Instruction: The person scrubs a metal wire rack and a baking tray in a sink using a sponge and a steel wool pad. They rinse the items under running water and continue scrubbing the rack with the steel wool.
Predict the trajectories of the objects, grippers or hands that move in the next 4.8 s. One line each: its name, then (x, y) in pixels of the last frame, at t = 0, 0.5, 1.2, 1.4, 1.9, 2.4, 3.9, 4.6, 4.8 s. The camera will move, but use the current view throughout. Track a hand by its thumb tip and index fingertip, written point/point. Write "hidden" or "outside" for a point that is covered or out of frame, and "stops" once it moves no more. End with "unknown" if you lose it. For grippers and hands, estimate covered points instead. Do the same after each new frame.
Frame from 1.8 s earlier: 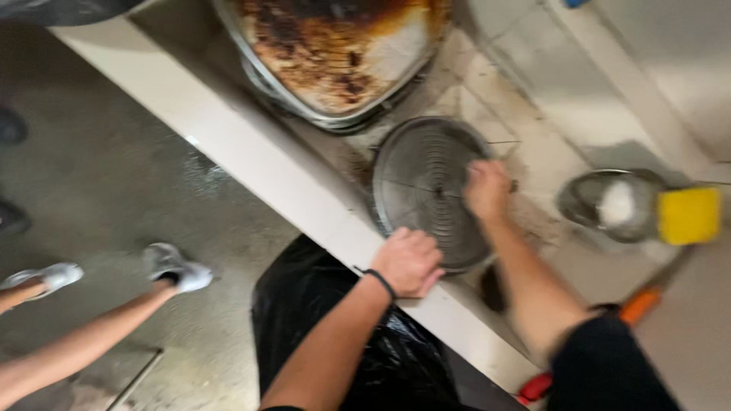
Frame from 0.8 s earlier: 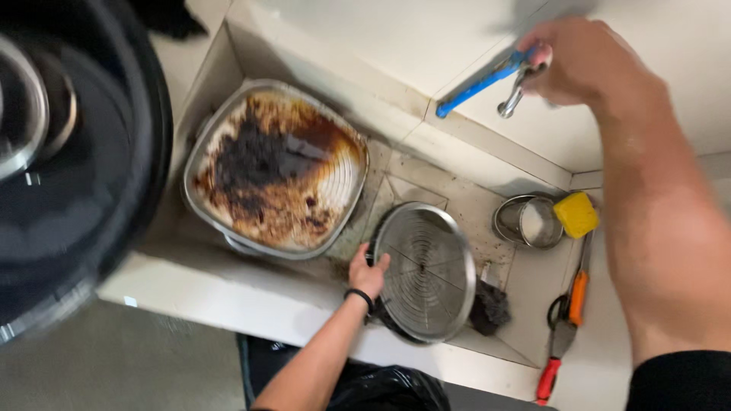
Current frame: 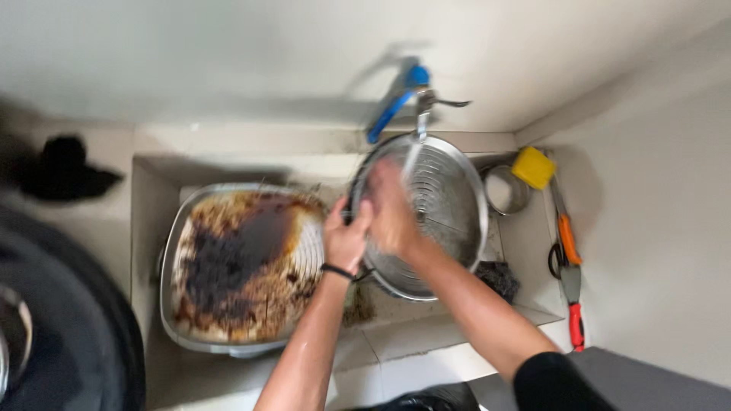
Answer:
round metal pan with wire rack: (423, 217) (424, 220) (409, 299) (411, 301) (419, 296) stops
small steel wool pad: (498, 277) (498, 277) (498, 277) (498, 277) (498, 277) (516, 260) (424, 256) (429, 270) (438, 299)
left hand: (366, 210)/(359, 204) (394, 212)/(385, 197) (362, 305)/(340, 295) (364, 305)/(344, 295) (384, 271)/(370, 270) (396, 174)/(389, 151) (417, 176)/(404, 178) (472, 346)/(455, 341) (474, 349)/(456, 343)
right hand: (377, 198)/(383, 177) (395, 296)/(394, 271) (530, 279)/(536, 262) (552, 234)/(556, 219) (534, 248)/(532, 244) (516, 274)/(514, 259) (425, 267)/(432, 255) (431, 272)/(425, 265) (440, 302)/(433, 288)

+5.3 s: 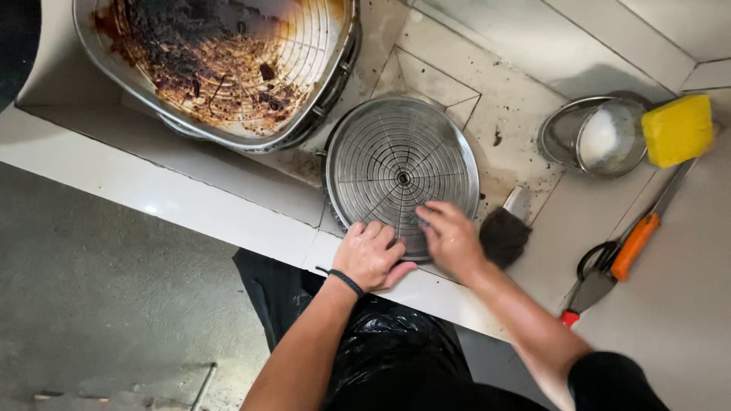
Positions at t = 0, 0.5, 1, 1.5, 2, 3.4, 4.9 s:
round metal pan with wire rack: (402, 178) (405, 172) (409, 172) (402, 176) (405, 175) (418, 119) (367, 154)
small steel wool pad: (424, 223) (446, 185) (441, 168) (392, 221) (446, 165) hidden (551, 177)
left hand: (414, 262)/(397, 247) (414, 263)/(396, 250) (416, 265)/(397, 252) (411, 265)/(396, 250) (414, 268)/(396, 254) (337, 38)/(330, 1) (313, 119)/(301, 98)
right hand: (432, 217)/(423, 203) (448, 190)/(439, 175) (444, 167)/(435, 151) (398, 213)/(383, 203) (452, 170)/(443, 154) outside (502, 251)/(502, 252)

